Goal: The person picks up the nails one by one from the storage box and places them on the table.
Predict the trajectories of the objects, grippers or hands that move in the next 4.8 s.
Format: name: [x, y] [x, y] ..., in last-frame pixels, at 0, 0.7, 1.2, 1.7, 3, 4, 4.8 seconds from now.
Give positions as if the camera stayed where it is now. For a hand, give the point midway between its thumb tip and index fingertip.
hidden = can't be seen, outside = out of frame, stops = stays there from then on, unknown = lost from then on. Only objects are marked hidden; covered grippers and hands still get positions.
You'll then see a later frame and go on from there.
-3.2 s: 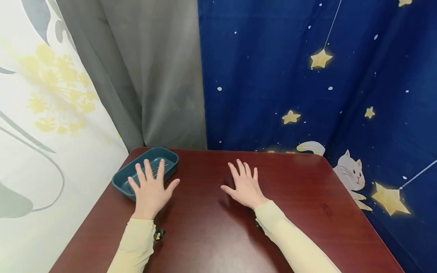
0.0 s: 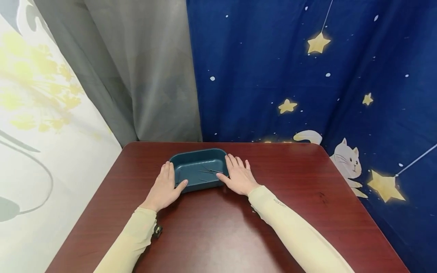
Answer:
teal plastic storage box: [199, 170] [213, 171] [224, 174] hidden [225, 175] stops
left hand: [175, 173] [189, 173] [199, 174] unknown
right hand: [218, 165] [232, 167] [243, 174] unknown

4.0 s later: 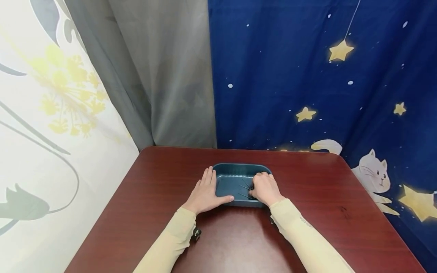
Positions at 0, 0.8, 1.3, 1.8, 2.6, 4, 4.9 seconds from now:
thin metal nail: hidden hidden hidden [252, 179] [288, 181] [295, 195] hidden
right hand: [248, 193] [249, 191] [248, 188] [249, 179] [285, 185] [291, 194] [257, 183]

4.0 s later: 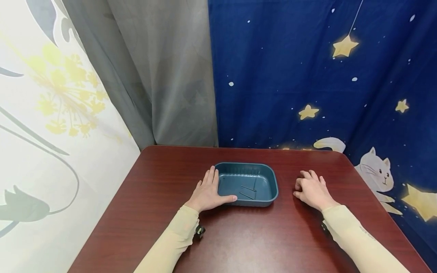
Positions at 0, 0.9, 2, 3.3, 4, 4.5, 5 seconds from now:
thin metal nail: [249, 189] [249, 189] [249, 189] [248, 190] [258, 180] [272, 171] [290, 171]
right hand: [293, 193] [258, 182] [247, 189] [244, 192] [253, 182] [269, 175] [289, 175]

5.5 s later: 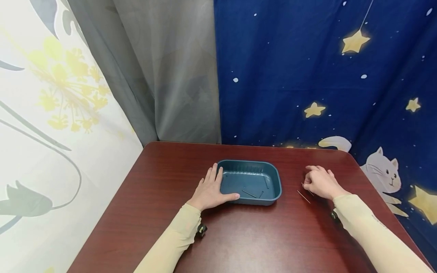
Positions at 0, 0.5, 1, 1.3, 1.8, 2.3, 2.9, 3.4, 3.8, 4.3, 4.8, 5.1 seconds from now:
thin metal nail: [249, 193] [249, 193] [249, 193] [249, 193] [249, 193] [249, 193] [249, 193] [251, 194] [252, 193] [255, 180] [275, 168] [292, 168]
right hand: [303, 187] [303, 192] [302, 192] [298, 185] [273, 179] [254, 186] [249, 197] [248, 197] [248, 195] [251, 183] [272, 171] [291, 170]

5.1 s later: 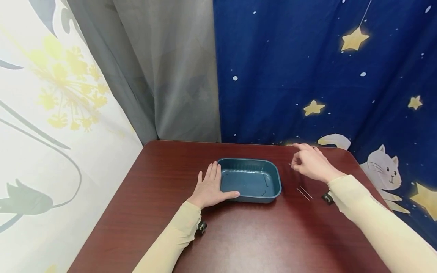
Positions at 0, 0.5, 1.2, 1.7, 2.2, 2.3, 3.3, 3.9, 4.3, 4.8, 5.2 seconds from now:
thin metal nail: [292, 166] [311, 182] [310, 190] stops
thin metal nail: [264, 193] [264, 193] [264, 193] [264, 193] [264, 193] [264, 193] [264, 193] hidden hidden hidden [255, 184]
right hand: [292, 168] [309, 182] [305, 189] [305, 187] [300, 176] [297, 174] [261, 190] [254, 187] [254, 186] [253, 188] [252, 183]

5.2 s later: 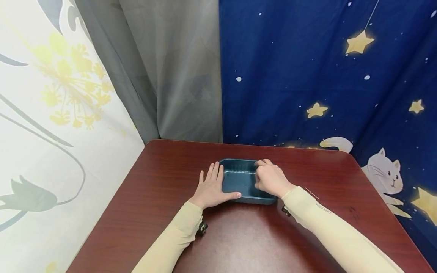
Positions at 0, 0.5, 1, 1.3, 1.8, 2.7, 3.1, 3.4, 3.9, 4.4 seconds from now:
thin metal nail: [257, 185] [264, 175] [284, 171] [295, 171] [308, 177] [313, 190] stops
right hand: [255, 185] [264, 176] [282, 172] [293, 173] [305, 179] [310, 190] [310, 190] [310, 187] [300, 174] [275, 161]

